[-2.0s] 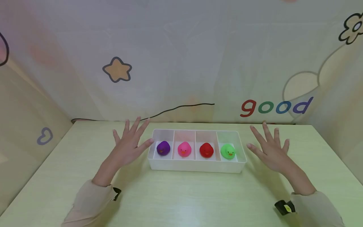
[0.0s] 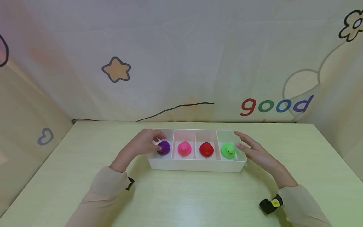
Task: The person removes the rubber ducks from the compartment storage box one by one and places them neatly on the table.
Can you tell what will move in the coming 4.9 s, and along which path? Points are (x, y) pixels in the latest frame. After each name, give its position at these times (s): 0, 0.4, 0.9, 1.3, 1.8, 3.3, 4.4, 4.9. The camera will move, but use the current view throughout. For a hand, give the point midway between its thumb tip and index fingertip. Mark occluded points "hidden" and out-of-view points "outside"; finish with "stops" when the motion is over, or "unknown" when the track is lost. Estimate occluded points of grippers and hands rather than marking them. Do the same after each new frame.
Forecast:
purple rubber duck: (164, 148) (164, 148) (164, 148) (164, 147) (161, 140) (140, 154) stops
left hand: (167, 142) (167, 144) (168, 146) (168, 145) (163, 137) (145, 149) (145, 152) (150, 145)

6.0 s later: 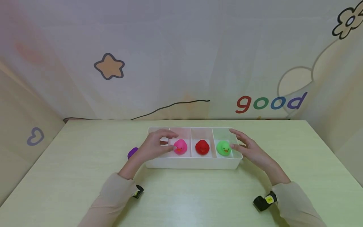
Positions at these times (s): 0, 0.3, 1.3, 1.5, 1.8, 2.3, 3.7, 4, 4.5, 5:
pink rubber duck: (180, 147) (180, 147) (181, 147) (181, 146) (181, 144) (174, 139) (134, 140) (127, 142) (119, 148) (119, 152)
left hand: (179, 140) (182, 141) (185, 144) (185, 143) (183, 142) (176, 136) (138, 138) (132, 140) (124, 145) (123, 148)

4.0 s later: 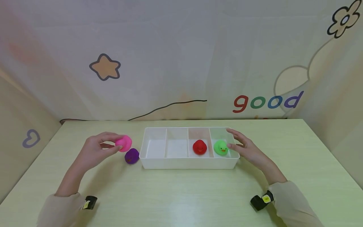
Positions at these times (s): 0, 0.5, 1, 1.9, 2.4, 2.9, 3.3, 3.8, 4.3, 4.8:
pink rubber duck: (124, 143) (116, 149) (116, 153) (117, 157) stops
left hand: (129, 141) (121, 146) (121, 149) (124, 152) (124, 149) (140, 142) (163, 139) (186, 139) (198, 142) (202, 143)

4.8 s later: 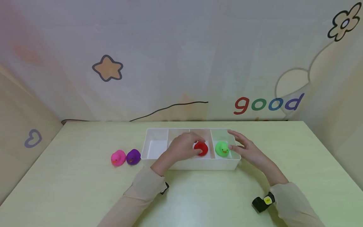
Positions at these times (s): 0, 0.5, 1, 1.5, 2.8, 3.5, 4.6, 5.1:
red rubber duck: (201, 149) (203, 149) (202, 147) (197, 141) (134, 140) (107, 146) (98, 155) (102, 157)
left hand: (203, 144) (203, 145) (203, 144) (198, 138) (137, 137) (112, 143) (104, 151) (108, 152)

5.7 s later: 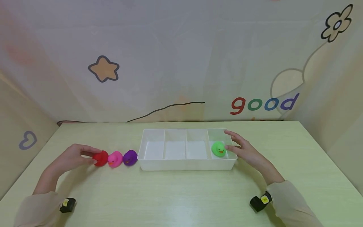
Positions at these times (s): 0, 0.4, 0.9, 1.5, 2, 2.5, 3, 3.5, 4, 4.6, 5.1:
green rubber duck: (218, 149) (218, 149) (218, 149) (218, 149) (218, 149) (218, 149) (218, 149) (222, 150) (222, 150) (218, 142) (218, 138)
left hand: (107, 154) (108, 149) (123, 144) (155, 139) (186, 137) (209, 140) (222, 144) (222, 146) (222, 148) (220, 140) (217, 136)

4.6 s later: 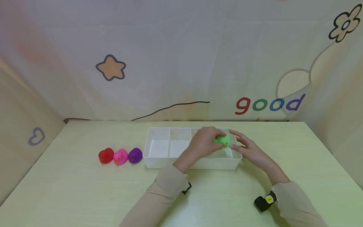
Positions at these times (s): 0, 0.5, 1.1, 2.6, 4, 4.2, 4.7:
green rubber duck: (223, 141) (223, 138) (207, 133) (137, 140) (89, 151) (87, 153) (90, 156)
left hand: (225, 139) (221, 135) (206, 131) (140, 136) (97, 146) (96, 148) (99, 151)

